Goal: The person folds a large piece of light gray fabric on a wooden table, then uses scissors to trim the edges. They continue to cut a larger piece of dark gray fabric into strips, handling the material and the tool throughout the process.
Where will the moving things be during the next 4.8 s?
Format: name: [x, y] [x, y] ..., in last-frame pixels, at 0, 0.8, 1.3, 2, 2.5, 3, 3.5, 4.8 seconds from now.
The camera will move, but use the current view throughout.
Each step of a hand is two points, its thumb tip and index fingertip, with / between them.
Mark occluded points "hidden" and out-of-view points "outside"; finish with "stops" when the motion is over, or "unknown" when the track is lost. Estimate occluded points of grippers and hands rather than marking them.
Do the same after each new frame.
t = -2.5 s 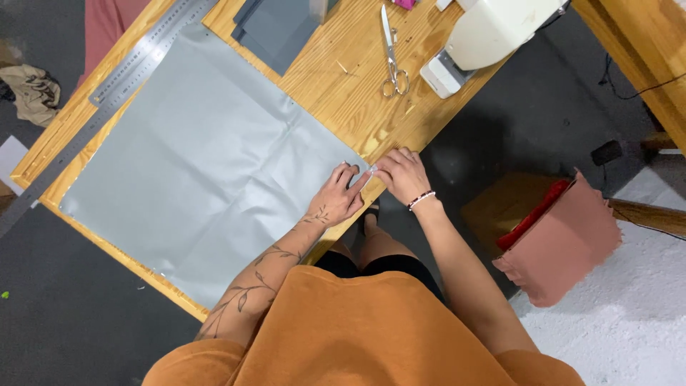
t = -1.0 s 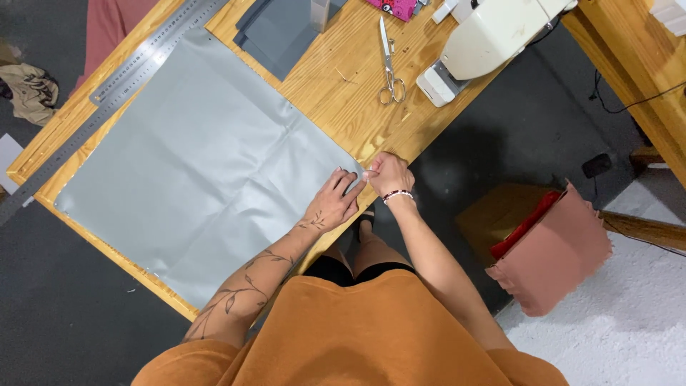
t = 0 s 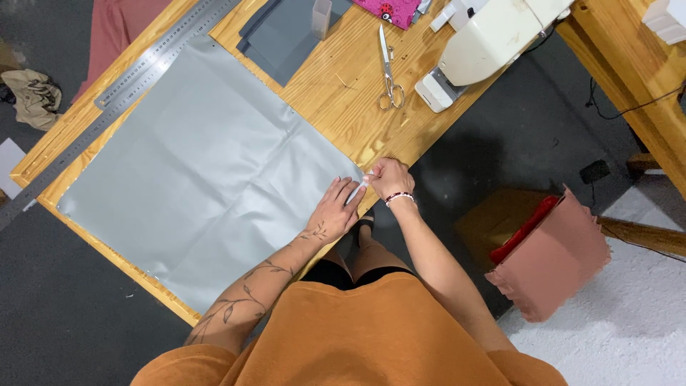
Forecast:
left hand: [356, 207]/[365, 188] [357, 201]/[362, 186] [366, 200]/[369, 180] [365, 202]/[371, 175] [367, 200]/[366, 171] [366, 199]/[366, 171] [350, 177]/[357, 164] [368, 179]/[364, 167]
right hand: [369, 180]/[375, 179] [382, 173]/[387, 170] [380, 176]/[384, 174] [379, 177]/[383, 174] [379, 177]/[384, 174] [379, 176]/[383, 173] [364, 186]/[372, 168] [365, 180]/[369, 171]

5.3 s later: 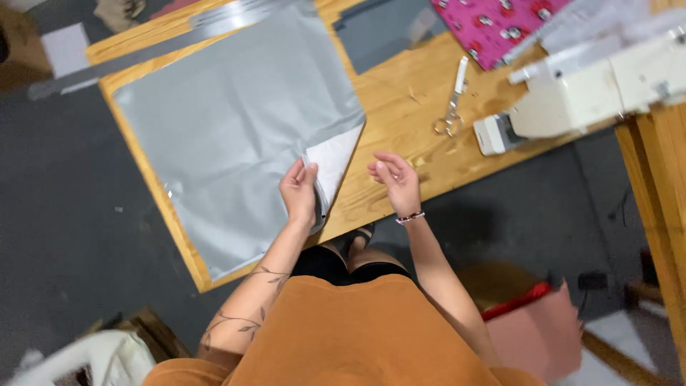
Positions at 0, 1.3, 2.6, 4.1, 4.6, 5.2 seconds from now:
light gray fabric panel with zipper and patterned side: [238, 134] [253, 145] [256, 142] [255, 146] [253, 145] [260, 144]
left hand: [315, 164]/[307, 155] [364, 206]/[358, 174] [329, 218]/[319, 192] [281, 204]/[269, 181] [251, 221]/[217, 207] [276, 277]/[259, 231]
right hand: [378, 165]/[377, 154] [386, 186]/[393, 178] [394, 177]/[398, 172] [283, 203]/[271, 182] [319, 178]/[333, 146] [368, 158]/[384, 149]

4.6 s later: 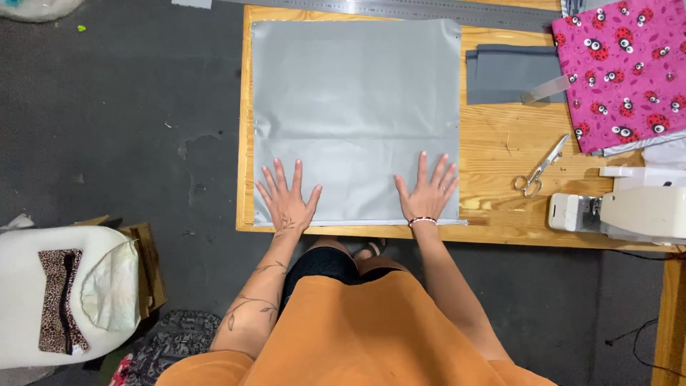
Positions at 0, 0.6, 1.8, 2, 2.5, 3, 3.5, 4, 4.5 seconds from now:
light gray fabric panel with zipper and patterned side: [356, 121] [354, 124] [358, 152] [358, 146] [350, 135] [350, 134] [352, 129] [354, 137] [353, 143]
left hand: [320, 187]/[299, 161] [317, 247]/[323, 199] [300, 49]/[303, 46] [304, 43]/[311, 43] [338, 85]/[337, 58] [299, 72]/[278, 44] [291, 72]/[265, 44] [249, 199]/[239, 191] [248, 227]/[235, 224]
right hand: [396, 177]/[422, 155] [438, 181]/[454, 180] [481, 114]/[455, 99] [466, 103]/[442, 91] [347, 92]/[351, 66] [404, 81]/[432, 59] [426, 77]/[453, 56] [441, 200]/[453, 198] [438, 241]/[449, 231]

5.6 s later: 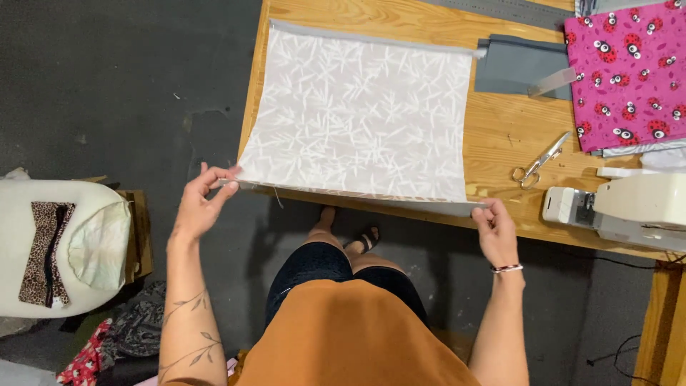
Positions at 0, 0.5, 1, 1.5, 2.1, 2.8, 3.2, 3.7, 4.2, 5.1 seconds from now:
light gray fabric panel with zipper and patterned side: [360, 120] [355, 190] [363, 156] [362, 150] [368, 145] [364, 150] [364, 145] [363, 148] [359, 157] [360, 150]
left hand: [236, 184]/[236, 183] [235, 111]/[233, 108] [275, 87]/[275, 86] [379, 135]/[388, 113] [387, 143]/[394, 117] [370, 109]/[371, 102] [335, 104]/[324, 87] [356, 97]/[289, 74] [358, 110]/[356, 94] [356, 104]/[359, 109]
right hand: [475, 211]/[475, 208] [486, 152]/[489, 152] [459, 131]/[466, 131] [459, 131]/[471, 130] [501, 147]/[505, 150] [438, 100]/[443, 89] [435, 125]/[429, 127] [459, 126]/[458, 131] [454, 135]/[461, 138] [376, 110]/[374, 108]

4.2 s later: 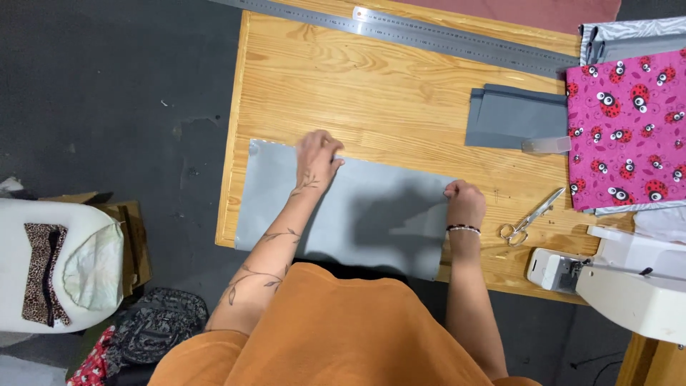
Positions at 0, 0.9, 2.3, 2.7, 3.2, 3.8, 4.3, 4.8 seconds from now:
light gray fabric panel with zipper and patterned side: [345, 211] [344, 210] [346, 179] [344, 170] [343, 171] [344, 148] [342, 138] [346, 167]
left hand: [344, 165]/[341, 149] [341, 162]/[345, 165] [337, 94]/[344, 90] [268, 143]/[259, 128] [244, 165]/[243, 164] [204, 110]/[189, 90] [235, 176]/[229, 168] [243, 195]/[235, 200]
right hand: [444, 188]/[451, 192] [362, 167]/[360, 165] [377, 117]/[382, 101] [434, 163]/[449, 153] [438, 197]/[443, 196] [487, 153]/[500, 142] [437, 203]/[453, 189] [439, 227]/[446, 220]

